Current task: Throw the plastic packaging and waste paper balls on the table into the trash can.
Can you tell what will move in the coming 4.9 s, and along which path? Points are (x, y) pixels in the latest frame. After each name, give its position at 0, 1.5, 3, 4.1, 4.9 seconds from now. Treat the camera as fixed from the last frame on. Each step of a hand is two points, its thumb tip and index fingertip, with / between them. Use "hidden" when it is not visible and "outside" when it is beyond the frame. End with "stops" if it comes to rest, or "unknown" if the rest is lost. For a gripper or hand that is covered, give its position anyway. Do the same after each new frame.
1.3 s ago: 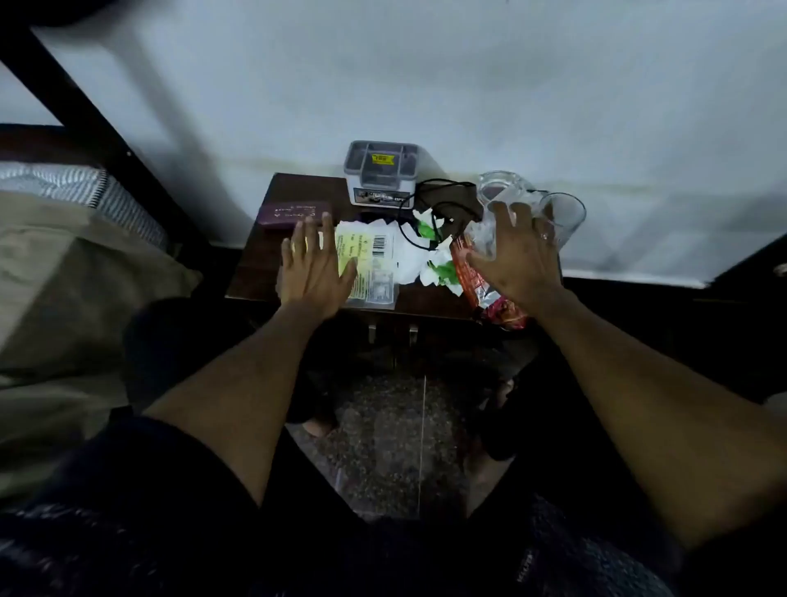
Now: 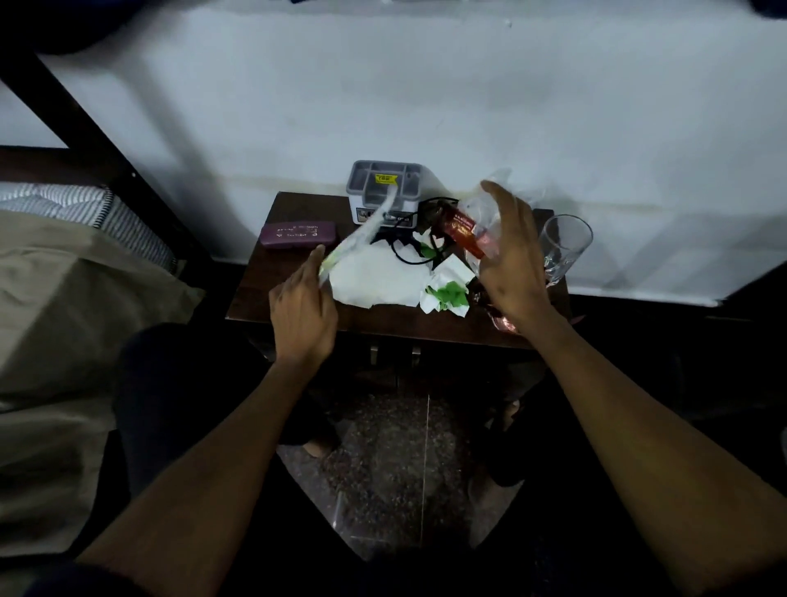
clear plastic packet with yellow label: (358, 238) (729, 251) (605, 350) (595, 355) (595, 355)
red wrapper with crumpled clear plastic: (470, 229) outside (632, 374) (624, 379) (624, 379)
larger crumpled white and green paper: (449, 292) (449, 292) (449, 292) (474, 294) (461, 293)
left hand: (322, 274)/(320, 247) (750, 265)/(729, 296) (602, 383)/(599, 378) (422, 262)/(423, 246) (422, 251)/(420, 240)
right hand: (492, 260)/(489, 184) (784, 277)/outside (597, 403)/(598, 397) (478, 314)/(482, 284) (463, 296)/(469, 282)

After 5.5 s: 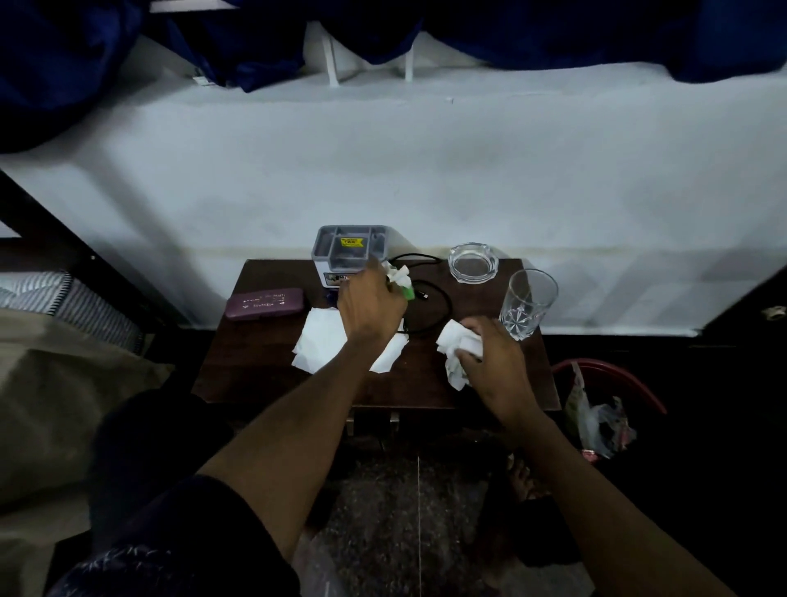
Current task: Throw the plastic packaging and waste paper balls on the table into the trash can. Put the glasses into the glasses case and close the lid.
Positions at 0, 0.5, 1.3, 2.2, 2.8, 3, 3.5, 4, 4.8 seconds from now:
larger crumpled white and green paper: (459, 350) (520, 373) (609, 408) hidden hidden hidden hidden hidden hidden
smaller crumpled white and green paper: (398, 279) (502, 355) hidden hidden hidden hidden hidden hidden hidden
purple glasses case: (264, 303) (264, 303) (264, 303) (264, 303) (269, 303) (270, 300) (323, 322) (328, 332) (289, 315)
blue-framed glasses: (331, 297) (331, 297) (331, 297) (331, 297) (331, 297) (331, 297) (331, 297) (331, 297) (356, 294)
left hand: (386, 289)/(381, 277) (500, 356)/(500, 359) (604, 421)/(600, 358) (265, 336)/(258, 323) (266, 326)/(253, 280) (258, 327)/(254, 289) (317, 327)/(314, 315) (328, 329)/(332, 331) (269, 338)/(260, 307)
right hand: (462, 354)/(463, 328) (521, 369)/(510, 338) (630, 388)/(651, 369) (456, 404)/(475, 421) (401, 331)/(400, 334) (394, 330)/(390, 333) (343, 320)/(334, 286) (344, 328)/(340, 329) (372, 289)/(359, 280)

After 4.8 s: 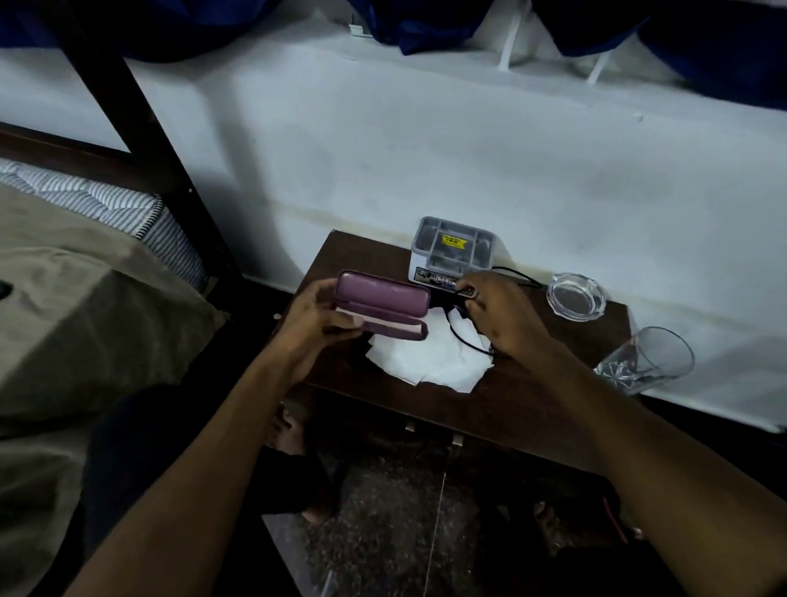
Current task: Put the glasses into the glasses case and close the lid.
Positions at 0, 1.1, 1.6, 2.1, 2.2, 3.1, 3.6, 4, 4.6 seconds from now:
purple glasses case: (381, 306) (379, 289) (398, 291) (405, 281) (405, 281) (408, 284) (416, 276) (410, 276) (407, 276)
blue-framed glasses: (449, 299) (472, 281) (492, 266) (420, 292) (409, 291) (407, 298) (413, 289) (402, 288) (403, 289)
left hand: (359, 326)/(351, 289) (361, 320)/(354, 276) (383, 323)/(372, 275) (400, 324)/(386, 271) (402, 324)/(390, 269) (395, 320)/(387, 271) (393, 308)/(386, 259) stops
right hand: (474, 302)/(460, 287) (475, 277)/(471, 270) (505, 274)/(493, 251) (438, 286)/(425, 282) (426, 289)/(421, 289) (429, 276)/(422, 267) (459, 274)/(461, 240) (422, 292)/(413, 277) (431, 291)/(418, 277)

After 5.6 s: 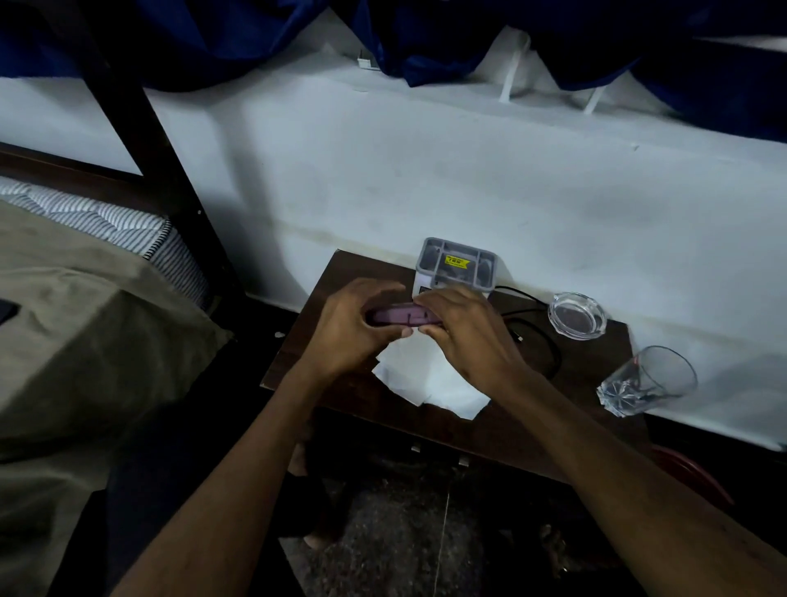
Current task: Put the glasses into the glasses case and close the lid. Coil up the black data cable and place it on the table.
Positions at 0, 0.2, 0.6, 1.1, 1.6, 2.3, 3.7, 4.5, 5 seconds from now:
purple glasses case: (405, 315) (399, 310) (372, 264) (389, 262) (418, 264) stops
black data cable: (529, 335) (529, 335) (529, 335) (529, 335) (529, 335) (534, 327) (566, 272) (589, 289) (592, 266)
left hand: (406, 330)/(400, 290) (389, 323)/(393, 300) (342, 277)/(354, 262) (346, 284)/(363, 253) (407, 317)/(407, 296) (510, 334)/(490, 308) (519, 274)/(526, 274) (545, 256)/(554, 258) (545, 281)/(555, 285)
right hand: (424, 329)/(419, 300) (410, 324)/(407, 296) (452, 381)/(433, 364) (456, 413)/(437, 401) (458, 412)/(441, 400) (563, 356)/(567, 347) (601, 261)/(593, 243) (585, 284)/(586, 272) (598, 274)/(592, 272)

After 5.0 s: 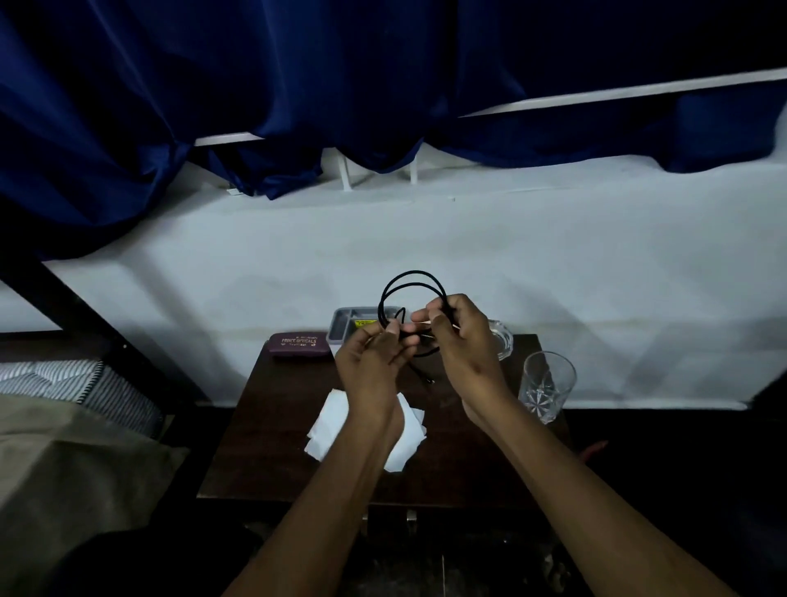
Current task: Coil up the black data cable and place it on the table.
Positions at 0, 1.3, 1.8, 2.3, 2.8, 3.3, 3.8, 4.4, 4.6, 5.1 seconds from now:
black data cable: (413, 310) (399, 322) (408, 333) (419, 360) (386, 316) (410, 345) (410, 333) (419, 338) (420, 343) (422, 324)
left hand: (396, 329)/(399, 331) (365, 314)/(384, 318) (390, 355)/(398, 355) (388, 340)/(402, 334) (345, 314)/(349, 336) (400, 345)/(371, 317) (371, 325)/(371, 342) (391, 351)/(390, 366) (411, 330)/(397, 319) (373, 318)/(385, 334)
right hand: (437, 311)/(429, 311) (424, 316)/(429, 323) (434, 314)/(423, 306) (428, 335)/(408, 339) (406, 323)/(414, 347) (432, 319)/(412, 329) (433, 323)/(428, 331) (436, 313)/(423, 309) (430, 321)/(414, 324) (450, 321)/(453, 326)

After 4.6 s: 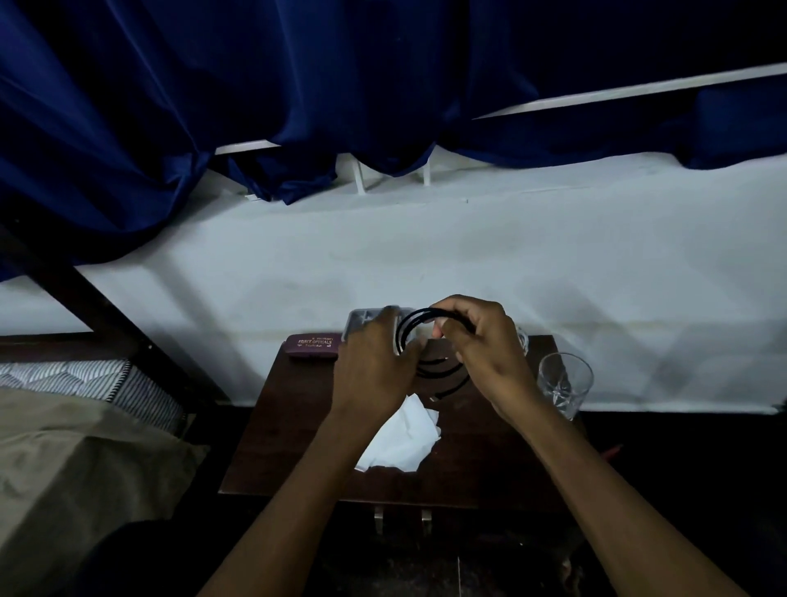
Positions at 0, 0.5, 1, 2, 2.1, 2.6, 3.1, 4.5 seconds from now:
black data cable: (434, 343) (435, 325) (438, 329) (431, 383) (432, 388) (434, 393) (445, 361) (436, 343)
left hand: (425, 331)/(411, 320) (387, 320)/(399, 335) (393, 343)/(415, 355) (410, 371)/(401, 378) (405, 381)/(398, 389) (417, 382)/(409, 405) (432, 360)/(424, 377) (436, 372)/(432, 373)
right hand: (443, 322)/(428, 325) (464, 322)/(467, 326) (456, 317)/(439, 318) (440, 364)/(447, 375) (444, 367)/(448, 381) (455, 382)/(454, 387) (445, 345)/(435, 340) (447, 376)/(450, 344)

